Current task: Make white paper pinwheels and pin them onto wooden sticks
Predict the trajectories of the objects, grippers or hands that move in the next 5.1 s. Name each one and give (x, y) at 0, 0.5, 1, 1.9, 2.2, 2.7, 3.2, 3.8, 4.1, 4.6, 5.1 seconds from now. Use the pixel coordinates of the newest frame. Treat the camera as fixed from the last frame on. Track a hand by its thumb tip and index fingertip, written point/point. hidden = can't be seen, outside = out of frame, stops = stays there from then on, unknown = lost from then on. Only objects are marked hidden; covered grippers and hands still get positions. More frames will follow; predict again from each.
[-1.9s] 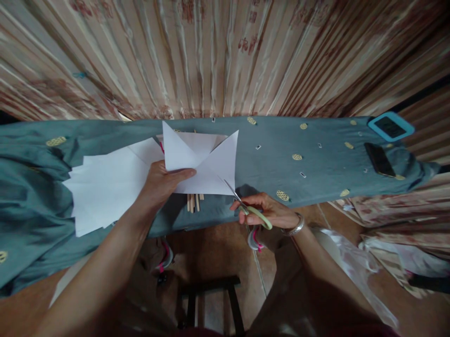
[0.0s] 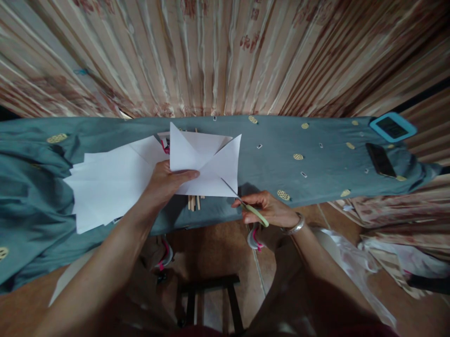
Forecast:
white paper square with diagonal cuts: (204, 168) (206, 170) (205, 170) (208, 172) (211, 174) (212, 175) (212, 175) (212, 175) (214, 176) (214, 178) (209, 164)
scissors with light green handles: (244, 203) (244, 203) (243, 203) (244, 203) (244, 203) (244, 202) (244, 202) (244, 203) (244, 203) (244, 203) (266, 193)
left hand: (202, 173)/(196, 165) (202, 175)/(197, 167) (202, 174)/(197, 167) (206, 179)/(200, 172) (207, 180)/(201, 174) (208, 182)/(203, 176) (208, 181)/(202, 176) (207, 182)/(202, 176) (209, 183)/(204, 177) (208, 175)/(205, 175) (199, 161)/(196, 164)
right hand: (241, 223)/(232, 212) (240, 224)/(231, 212) (239, 223)/(231, 211) (238, 222)/(234, 213) (238, 221)/(234, 215) (238, 221)/(238, 219) (237, 220)/(240, 219) (236, 220)/(238, 217) (236, 219)/(240, 219) (236, 221)/(238, 219) (255, 203)/(255, 197)

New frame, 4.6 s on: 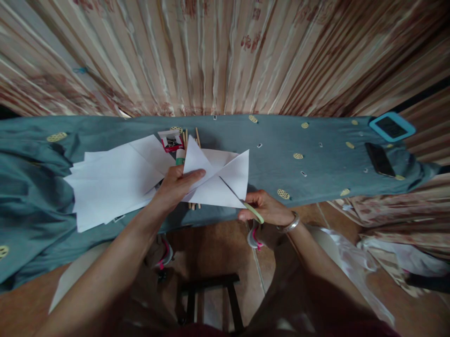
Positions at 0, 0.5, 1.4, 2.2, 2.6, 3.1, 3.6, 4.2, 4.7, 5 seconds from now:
white paper square with diagonal cuts: (214, 177) (209, 163) (229, 172) (228, 170) (226, 171) (229, 171) (228, 171) (221, 171) (224, 174) (227, 176)
scissors with light green handles: (244, 202) (266, 191) (279, 164) stops
left hand: (209, 173)/(205, 174) (199, 160)/(197, 163) (223, 181)/(223, 176) (220, 185)/(211, 156) (217, 194)/(228, 189) (223, 200)/(231, 199) (222, 198)/(230, 192) (224, 203)/(229, 205) (223, 204)/(230, 201) (221, 205)/(228, 204)
right hand: (237, 219)/(238, 218) (256, 202)/(255, 196) (232, 204)/(233, 178) (238, 187)/(233, 188) (239, 186)/(237, 173) (232, 197)/(229, 197) (234, 190)/(231, 186) (239, 183)/(234, 184) (249, 178)/(244, 176) (279, 171)/(280, 166)

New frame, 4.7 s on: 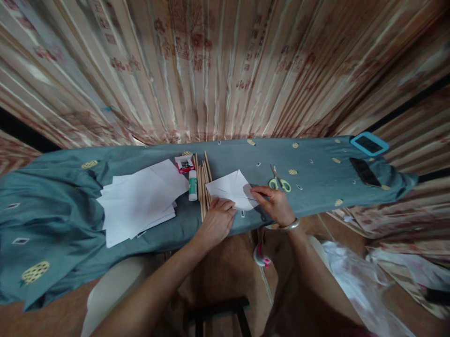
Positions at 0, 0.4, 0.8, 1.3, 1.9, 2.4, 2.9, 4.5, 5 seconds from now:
white paper square with diagonal cuts: (233, 190) (235, 191) (238, 191) (240, 191) (239, 190) (243, 191) (243, 191) (235, 194) (234, 194)
scissors with light green handles: (277, 180) (276, 181) (281, 189) stops
green and white glue stick: (193, 184) (193, 184) (193, 184) (193, 184) (193, 184) (192, 185) (203, 171) (251, 185) (245, 188)
left hand: (232, 217)/(238, 214) (230, 218)/(237, 217) (234, 220)/(241, 212) (239, 219)/(244, 215) (239, 220)/(244, 212) (236, 223)/(242, 217) (239, 221)/(244, 222) (244, 226)/(246, 221) (246, 226)/(246, 220)
right hand: (254, 193)/(249, 191) (279, 186)/(279, 181) (280, 197)/(284, 191) (279, 202)/(286, 196) (285, 199)/(285, 192) (191, 200)/(197, 189) (208, 179)/(206, 174) (244, 192)/(244, 191) (241, 197)/(241, 194)

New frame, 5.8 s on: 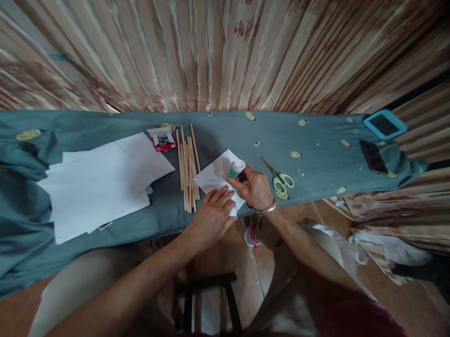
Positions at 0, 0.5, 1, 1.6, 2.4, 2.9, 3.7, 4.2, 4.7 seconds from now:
white paper square with diagonal cuts: (221, 179) (221, 179) (222, 179) (221, 179) (227, 181) (227, 181) (227, 181) (227, 181) (234, 182)
green and white glue stick: (236, 169) (236, 170) (236, 172) (235, 171) (255, 168) (247, 172) (219, 175) (170, 165) (179, 166)
white glue stick cap: hidden hidden hidden hidden (222, 190) (221, 189) (199, 185) (156, 176) (158, 178)
left hand: (234, 218)/(234, 208) (234, 217)/(234, 209) (234, 217)/(235, 209) (235, 217)/(235, 209) (230, 196)/(229, 190) (229, 195)/(228, 189) (206, 188)/(207, 183) (162, 177)/(156, 173) (203, 195)/(204, 178)
right hand: (226, 178)/(234, 178) (230, 178)/(235, 177) (232, 181)/(233, 178) (226, 181)/(232, 178) (250, 174)/(244, 170) (237, 183)/(234, 177) (214, 185)/(214, 177) (247, 188)/(241, 183) (236, 214)/(233, 204)

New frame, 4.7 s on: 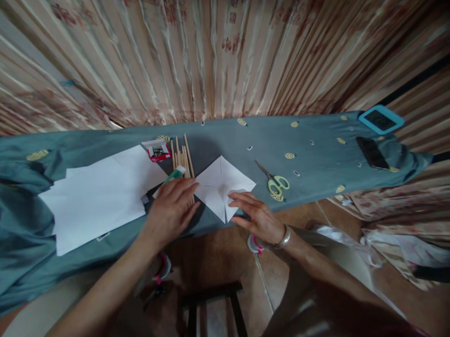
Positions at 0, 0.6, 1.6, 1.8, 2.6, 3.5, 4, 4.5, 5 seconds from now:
white paper square with diagonal cuts: (223, 187) (221, 177) (219, 175) (218, 175) (217, 174) (219, 178) (223, 180) (227, 180) (229, 176)
left hand: (197, 201)/(197, 185) (221, 210)/(227, 201) (221, 214)/(233, 194) (222, 214)/(233, 195) (222, 213)/(232, 191) (225, 212)/(231, 200) (225, 212)/(230, 197) (228, 208)/(233, 198) (227, 208)/(233, 189)
right hand: (231, 219)/(227, 209) (233, 197)/(230, 192) (233, 194)/(231, 192) (233, 194)/(231, 192) (231, 193)/(224, 188) (233, 193)/(222, 188) (238, 172)/(233, 159) (257, 185)/(251, 174) (248, 172)/(241, 170)

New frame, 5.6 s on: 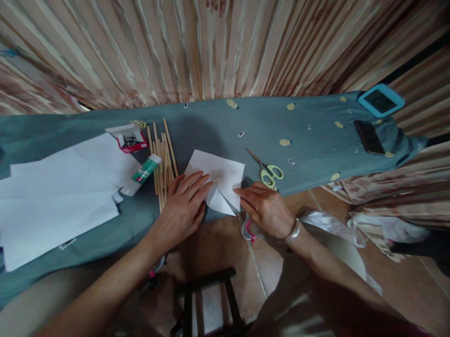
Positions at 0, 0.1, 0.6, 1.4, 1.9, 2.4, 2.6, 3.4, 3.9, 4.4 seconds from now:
right hand: (239, 201)/(231, 192) (240, 201)/(233, 188) (234, 196)/(225, 194) (224, 185)/(219, 180) (222, 184)/(219, 173) (222, 181)/(220, 171) (222, 182)/(221, 170) (221, 181)/(219, 171) (232, 172)/(228, 164) (227, 163)/(224, 153)

